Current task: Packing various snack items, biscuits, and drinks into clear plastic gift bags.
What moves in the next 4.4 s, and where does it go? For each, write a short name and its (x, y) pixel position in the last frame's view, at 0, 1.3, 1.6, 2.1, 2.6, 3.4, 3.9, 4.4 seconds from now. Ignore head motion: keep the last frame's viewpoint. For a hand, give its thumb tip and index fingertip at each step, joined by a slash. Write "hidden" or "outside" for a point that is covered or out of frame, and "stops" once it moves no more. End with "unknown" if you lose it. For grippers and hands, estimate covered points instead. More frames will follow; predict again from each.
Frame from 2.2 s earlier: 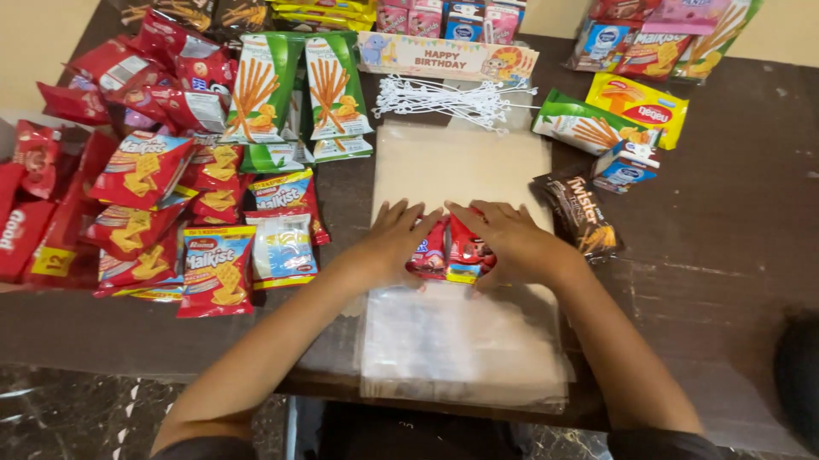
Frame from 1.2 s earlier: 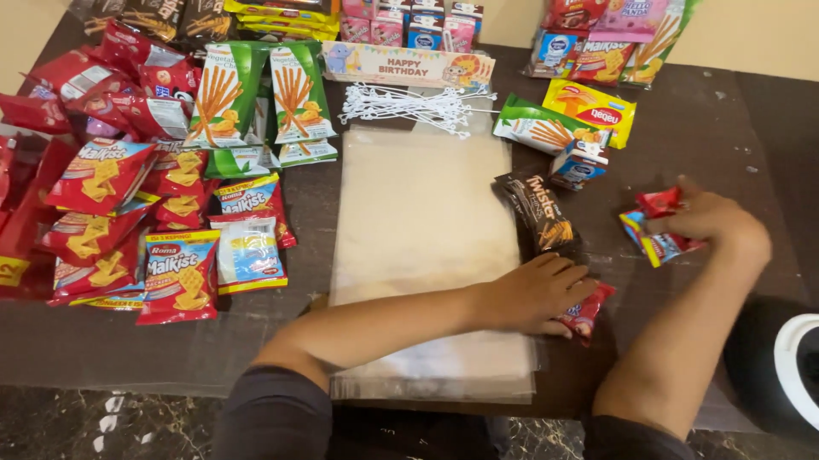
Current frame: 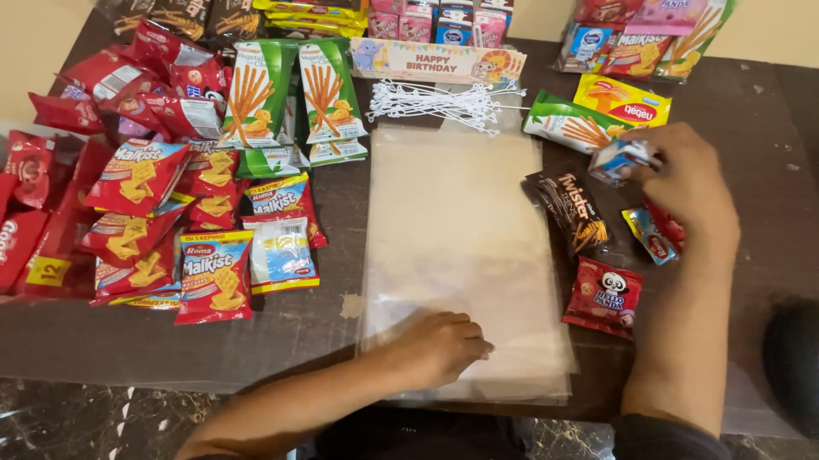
small blue milk carton: (623, 161) (506, 373) (525, 365) (513, 314) (529, 278) (508, 256) (481, 225) (483, 175)
clear plastic gift bag: (461, 256) (441, 273) (447, 278) (452, 281) (456, 279) (452, 273) (462, 276) (453, 271)
left hand: (478, 354)/(491, 353) (433, 352)/(482, 322) (449, 360)/(498, 325) (526, 407)/(546, 382) (549, 426)/(566, 401) (460, 398)/(469, 369) (509, 413)/(521, 374) (512, 397)/(521, 360)
right hand: (637, 175)/(623, 136) (532, 392)/(526, 366) (540, 386)/(552, 356) (509, 362)/(509, 328) (505, 295)/(530, 266) (505, 283)/(541, 252) (484, 243)/(504, 234) (463, 197)/(492, 171)

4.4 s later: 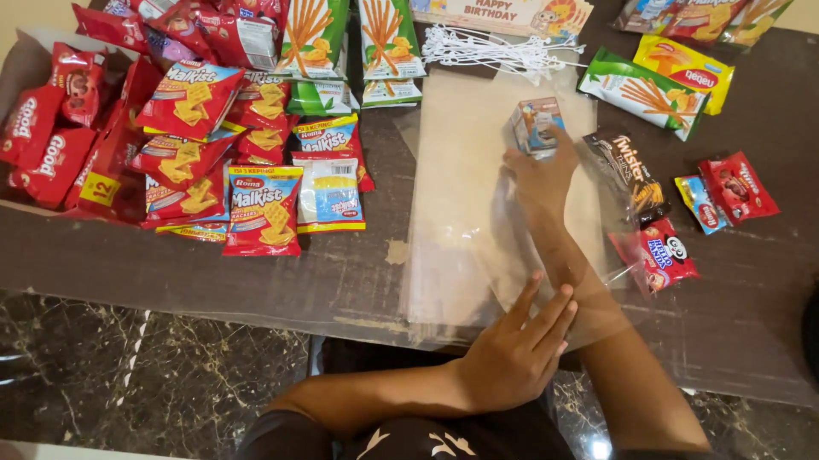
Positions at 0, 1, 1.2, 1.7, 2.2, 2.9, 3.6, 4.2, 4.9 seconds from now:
small blue milk carton: (537, 126) (542, 116) (544, 110) stops
green vegetable stick packet: (642, 93) (642, 93) (642, 93) (642, 93) (642, 93) (642, 93) (642, 93) (642, 93) (626, 89)
left hand: (562, 342)/(575, 306) (569, 352)/(578, 316) (570, 354)/(579, 316) (568, 353)/(577, 317) (457, 225)/(429, 191) (445, 207)/(436, 181) (438, 207)/(428, 179) (432, 207)/(425, 174) (498, 245)/(498, 245)
right hand: (511, 150)/(542, 126) (523, 173)/(538, 146) (525, 166)/(545, 133) (526, 151)/(551, 125) (519, 163)/(519, 140) (491, 143)/(496, 117) (498, 182)/(491, 140) (632, 323)/(629, 335) (639, 131)/(671, 100)

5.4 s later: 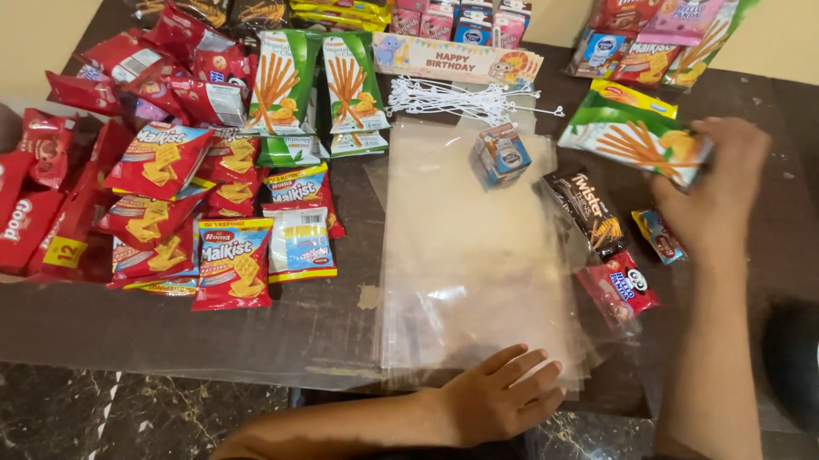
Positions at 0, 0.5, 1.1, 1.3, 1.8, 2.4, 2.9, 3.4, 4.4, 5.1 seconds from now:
green vegetable stick packet: (635, 138) (734, 405) (617, 403) (562, 361) (539, 332) (482, 256) (474, 202) (474, 185) (478, 192) (478, 192)
dark brown Twister packet: (586, 212) (586, 212) (586, 212) (586, 212) (586, 212) (586, 212) (586, 212) (586, 212) (586, 212) (597, 439)
left hand: (548, 400)/(556, 394) (557, 394)/(548, 391) (567, 397)/(577, 376) (562, 398)/(568, 379) (560, 398)/(567, 379) (555, 400)/(563, 382) (548, 405)/(559, 384) (543, 400)/(552, 385) (514, 417)/(533, 411) (517, 398)/(537, 371)
right hand: (659, 177)/(695, 132) outside/(818, 326) (604, 361)/(592, 353) (600, 331)/(552, 333) (560, 391)/(557, 320) (474, 317)/(499, 267) (468, 261)/(488, 226) (464, 237)/(487, 202) (616, 253)/(616, 248) outside/(602, 429)

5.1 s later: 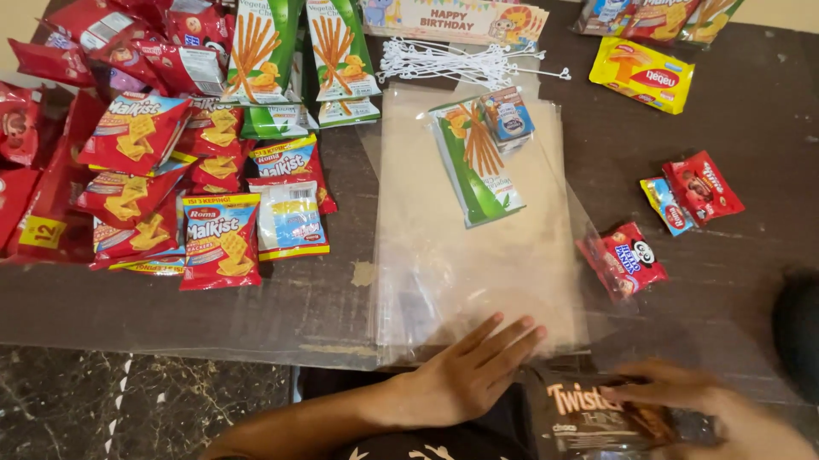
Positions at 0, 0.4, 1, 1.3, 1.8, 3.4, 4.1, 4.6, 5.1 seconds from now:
green vegetable stick packet: (476, 161) (476, 161) (476, 161) (476, 161) (476, 161) (476, 161) (476, 161) (468, 141) (463, 132)
dark brown Twister packet: (599, 411) (572, 344) (437, 227) (424, 190) (423, 164) (621, 197) stops
left hand: (517, 372)/(538, 345) (520, 367)/(548, 343) (516, 374)/(543, 349) (514, 373)/(539, 350) (517, 372)/(536, 351) (507, 372)/(537, 354) (545, 374)/(575, 349) (432, 242)/(388, 212) (397, 178)/(398, 189)
right hand: (646, 447)/(604, 402) (594, 391)/(585, 347) (461, 234)/(450, 242) (447, 234)/(446, 198) (431, 214)/(437, 174) (650, 242)/(662, 211) (491, 273)/(497, 228) (447, 180)/(444, 156) (445, 167)/(437, 144)

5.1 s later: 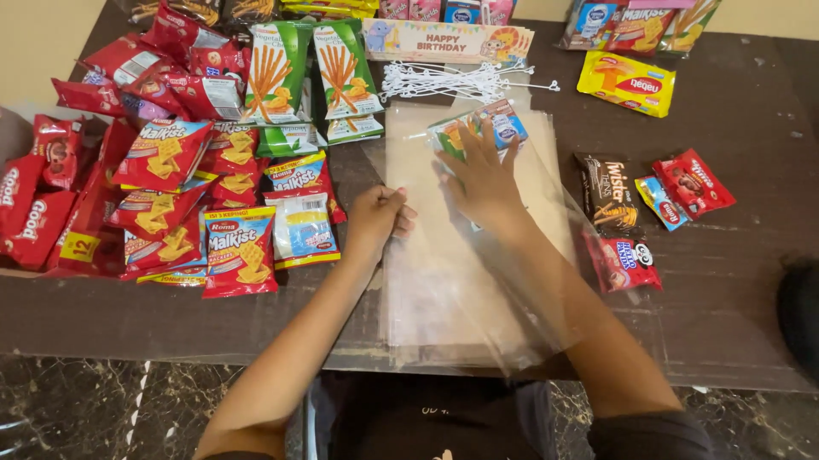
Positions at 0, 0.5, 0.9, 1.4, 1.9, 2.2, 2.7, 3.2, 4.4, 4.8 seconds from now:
green vegetable stick packet: (463, 143) (465, 141) (462, 142) (478, 167) stops
yellow Nabati wafer packet: (626, 83) (626, 83) (626, 83) (626, 83) (627, 83) (626, 83) (588, 163) (490, 257) (510, 276) (515, 284)
left hand: (403, 190)/(405, 201) (398, 194)/(402, 203) (398, 194)/(402, 203) (395, 201)/(391, 205) (372, 184)/(376, 183) (370, 183)/(375, 184) (439, 225)/(437, 196) (444, 269)/(430, 232) (434, 267)/(447, 258) (440, 277)/(449, 288)
right hand: (449, 177)/(439, 157) (459, 164)/(447, 147) (446, 164)/(440, 145) (525, 322)/(498, 298) (666, 96)/(683, 106) (653, 99)/(664, 106) (648, 172)/(651, 150) (565, 283)/(572, 258) (551, 299)/(565, 266) (564, 298)/(569, 258)

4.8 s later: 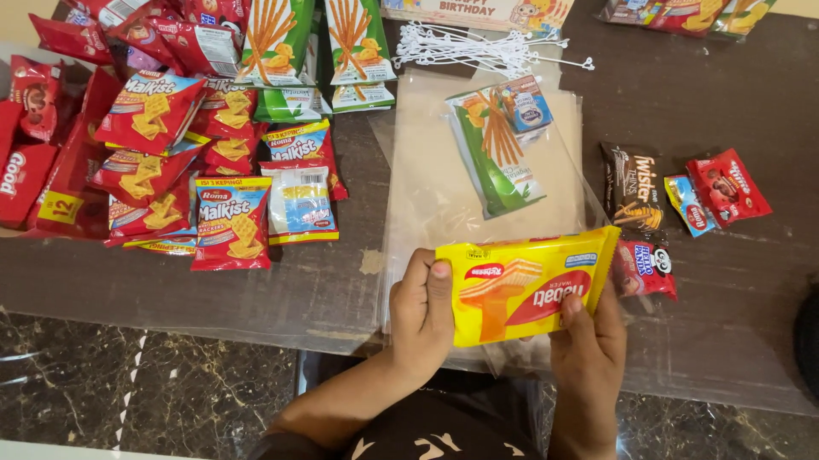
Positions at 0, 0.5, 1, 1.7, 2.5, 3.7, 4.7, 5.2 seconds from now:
yellow Nabati wafer packet: (525, 287) (527, 293) (470, 324) (566, 287) (596, 294) (606, 433) (481, 245) (467, 228)
left hand: (443, 270)/(451, 280) (439, 258)/(451, 272) (461, 253)/(477, 278) (495, 294)/(469, 220) (537, 295)/(534, 237) (557, 369)/(546, 369) (542, 365)/(569, 338) (533, 363)/(564, 336)
right hand: (574, 302)/(584, 258) (574, 313)/(587, 271) (527, 322)/(524, 286) (600, 319)/(618, 286) (560, 339)/(669, 309) outside/(615, 380) (475, 274)/(500, 226) (470, 252)/(493, 214)

